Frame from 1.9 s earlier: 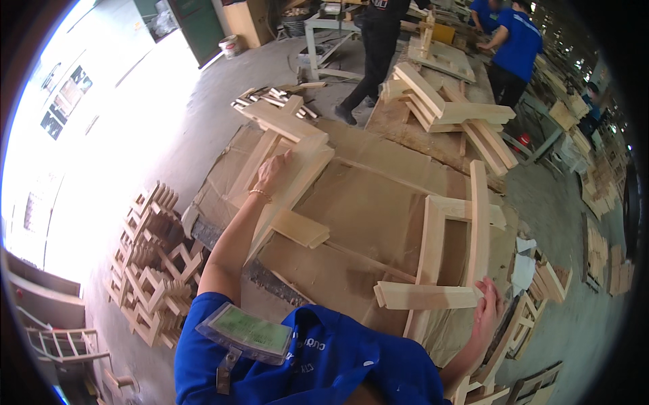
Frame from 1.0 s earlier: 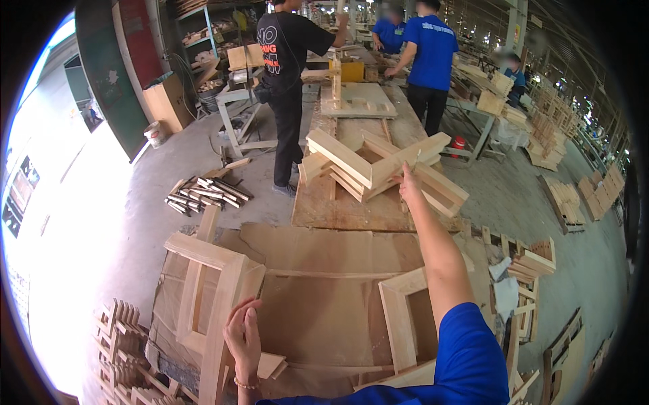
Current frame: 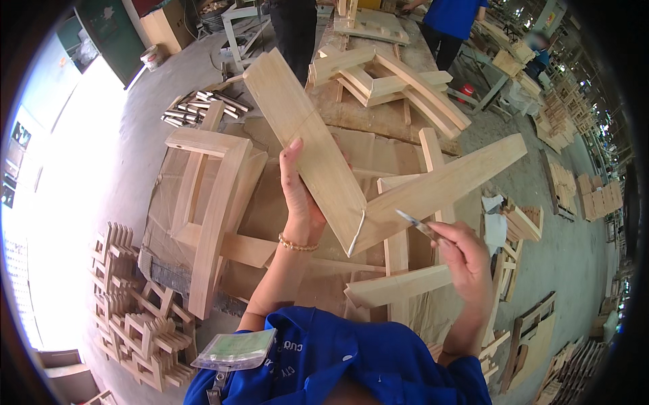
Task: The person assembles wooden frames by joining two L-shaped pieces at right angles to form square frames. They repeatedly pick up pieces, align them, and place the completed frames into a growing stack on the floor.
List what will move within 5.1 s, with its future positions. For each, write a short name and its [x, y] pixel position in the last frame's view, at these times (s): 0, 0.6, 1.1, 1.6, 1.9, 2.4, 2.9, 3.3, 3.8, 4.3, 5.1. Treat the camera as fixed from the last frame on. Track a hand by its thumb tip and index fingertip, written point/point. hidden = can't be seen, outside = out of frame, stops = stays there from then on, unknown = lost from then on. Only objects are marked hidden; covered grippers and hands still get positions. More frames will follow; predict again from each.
L-shaped wooden piece: [421, 194] [406, 190] [403, 208] [432, 218] [426, 202] [405, 214] [408, 213] [443, 228] [407, 236] stops
small metal scraping knife: [421, 227] [386, 237] [449, 261] [463, 249] [469, 243] [438, 165] [474, 236] [478, 267] [405, 245] [466, 178] [447, 169]
left hand: [292, 138]/[320, 133] [272, 144]/[302, 136] [273, 144]/[302, 136] [298, 130]/[358, 124] [316, 139]/[336, 136] [306, 148]/[318, 145] [291, 143]/[320, 136] [345, 145]/[376, 154] [273, 170]/[291, 161] [266, 180]/[275, 187] [243, 185]/[262, 187]
right hand: [437, 242]/[431, 226] [411, 256]/[399, 240] [426, 262]/[435, 233] [457, 284]/[464, 240] [457, 247]/[445, 224] [445, 190]/[446, 170] [432, 243]/[430, 225] [444, 293]/[435, 264] [406, 253]/[424, 248] [445, 180]/[435, 189] [402, 70]/[404, 83]

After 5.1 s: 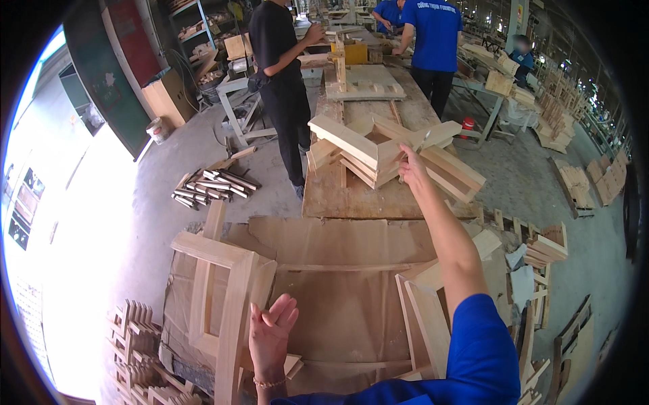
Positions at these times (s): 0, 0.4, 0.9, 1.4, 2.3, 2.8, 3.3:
L-shaped wooden piece: [408, 145] [417, 273] [392, 316] [388, 321] outside [460, 348] [507, 346]
small metal scraping knife: [464, 258] [450, 261] [380, 395] [355, 363] [456, 365] [501, 320] [529, 282]
left hand: [252, 311]/[272, 312] [300, 274]/[313, 246] [251, 317]/[271, 266] [240, 327]/[259, 269] [322, 328]/[370, 282] [353, 316]/[379, 270] [356, 377]/[360, 310]
right hand: [399, 140]/[404, 153] [418, 266]/[412, 273] [407, 378]/[387, 361] [395, 369]/[367, 369] [482, 346]/[475, 331] [504, 333]/[490, 329] [514, 284]/[507, 291]

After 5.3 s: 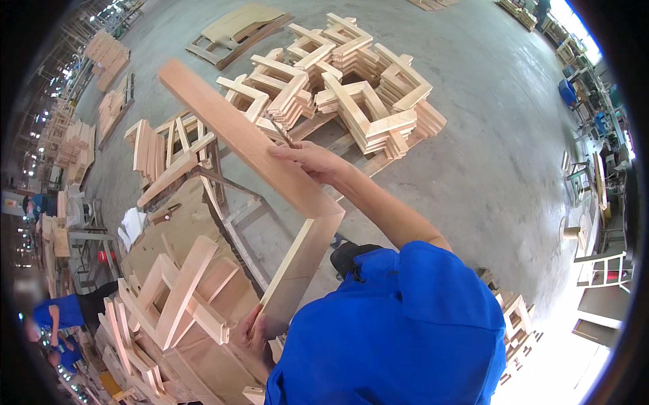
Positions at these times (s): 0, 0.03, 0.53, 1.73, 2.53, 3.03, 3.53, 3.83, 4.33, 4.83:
L-shaped wooden piece: [269, 160] [275, 158] [343, 79] [307, 35] [332, 44] [312, 70] [319, 125] [329, 133] [337, 144] [341, 145]
small metal scraping knife: [283, 135] [290, 134] hidden hidden hidden hidden [320, 113] [336, 131] [371, 213] [367, 227]
left hand: [260, 317]/[252, 307] [262, 315]/[256, 305] [310, 230]/[304, 225] [298, 222]/[279, 223] [310, 207]/[286, 203] [327, 195]/[300, 181] [346, 223]/[326, 201] [351, 232]/[336, 214] [344, 203]/[336, 192] [351, 196]/[343, 186]
right hand: [270, 150]/[270, 158] [278, 148]/[276, 156] [358, 79]/[353, 91] [330, 45]/[321, 59] [356, 50]/[349, 64] [326, 60]/[319, 73] [314, 118]/[313, 131] [340, 138]/[342, 143] [369, 216]/[368, 219] [365, 228]/[363, 232]

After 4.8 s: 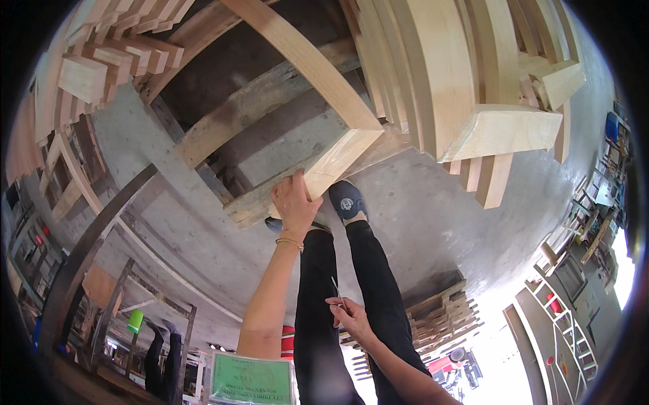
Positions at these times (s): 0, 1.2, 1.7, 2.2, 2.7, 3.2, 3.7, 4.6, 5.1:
L-shaped wooden piece: [319, 73] [317, 85] [307, 77] [305, 83] stops
small metal scraping knife: [338, 296] [340, 292] [338, 291] [335, 269] hidden hidden hidden hidden hidden
left hand: [318, 195]/[303, 168] [315, 193]/[302, 159] [321, 194]/[304, 160] [303, 286]/[282, 257] [316, 380]/[319, 376] outside outside outside outside
right hand: [333, 306]/[328, 301] [329, 299]/[324, 294] [328, 298]/[323, 294] [334, 275]/[322, 280] [332, 271]/[330, 267] outside outside unknown

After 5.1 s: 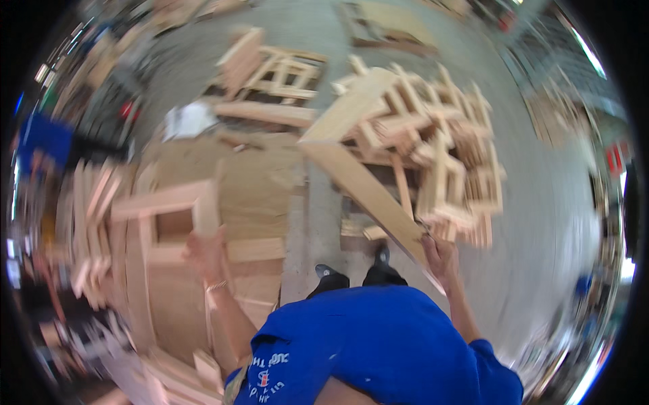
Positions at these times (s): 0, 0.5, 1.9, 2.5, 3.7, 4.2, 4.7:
L-shaped wooden piece: [357, 184] [391, 241] [383, 201] stops
L-shaped wooden piece: [174, 198] [215, 209] [369, 216] [402, 203] [405, 199] [405, 193] [405, 193]
small metal scraping knife: hidden [422, 269] hidden [416, 268] [407, 275] [423, 278] [416, 269]
left hand: [221, 233]/[193, 235] [254, 262]/[224, 242] [365, 268]/[361, 252] [387, 243]/[388, 230] [383, 240]/[382, 226] [386, 255]/[378, 239] [273, 250]/[255, 257]
right hand: [424, 235]/[422, 243] [425, 270]/[424, 281] [399, 231]/[399, 229] [414, 267]/[409, 270] [404, 272]/[399, 277] [417, 273]/[414, 278] [421, 244]/[419, 252]

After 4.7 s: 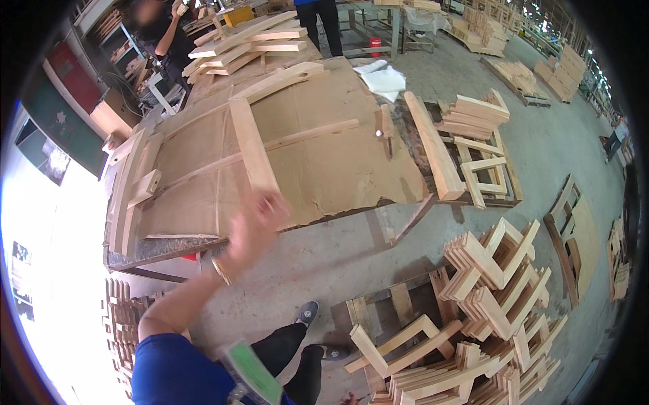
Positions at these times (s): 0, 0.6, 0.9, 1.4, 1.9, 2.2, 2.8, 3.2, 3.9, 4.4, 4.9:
L-shaped wooden piece: [251, 147] [189, 185] [271, 187] [384, 295] [398, 292] [400, 293] [400, 294] [400, 293] [402, 292] [403, 297] [403, 297]
small metal scraping knife: [326, 394] [338, 382] [330, 378] [319, 356] [313, 326] [313, 325] [316, 323] [318, 323] [318, 322] [317, 331] hidden
left hand: [284, 220]/[270, 203] [215, 158]/[213, 145] [232, 268]/[222, 212] [340, 315]/[353, 293] [369, 307]/[378, 290] [371, 306]/[381, 290] [373, 308]/[382, 290] [373, 307]/[379, 290] [377, 305]/[380, 286] [353, 336]/[368, 325] [352, 338]/[371, 323]
right hand: [356, 393]/[346, 393] [335, 376]/[330, 372] [331, 374]/[327, 368] [316, 360]/[316, 359] [310, 329]/[311, 327] [312, 327]/[312, 325] [315, 328]/[314, 326] [316, 327]/[315, 326] [317, 327]/[316, 327] [317, 331]/[316, 329] [323, 334]/[321, 331]

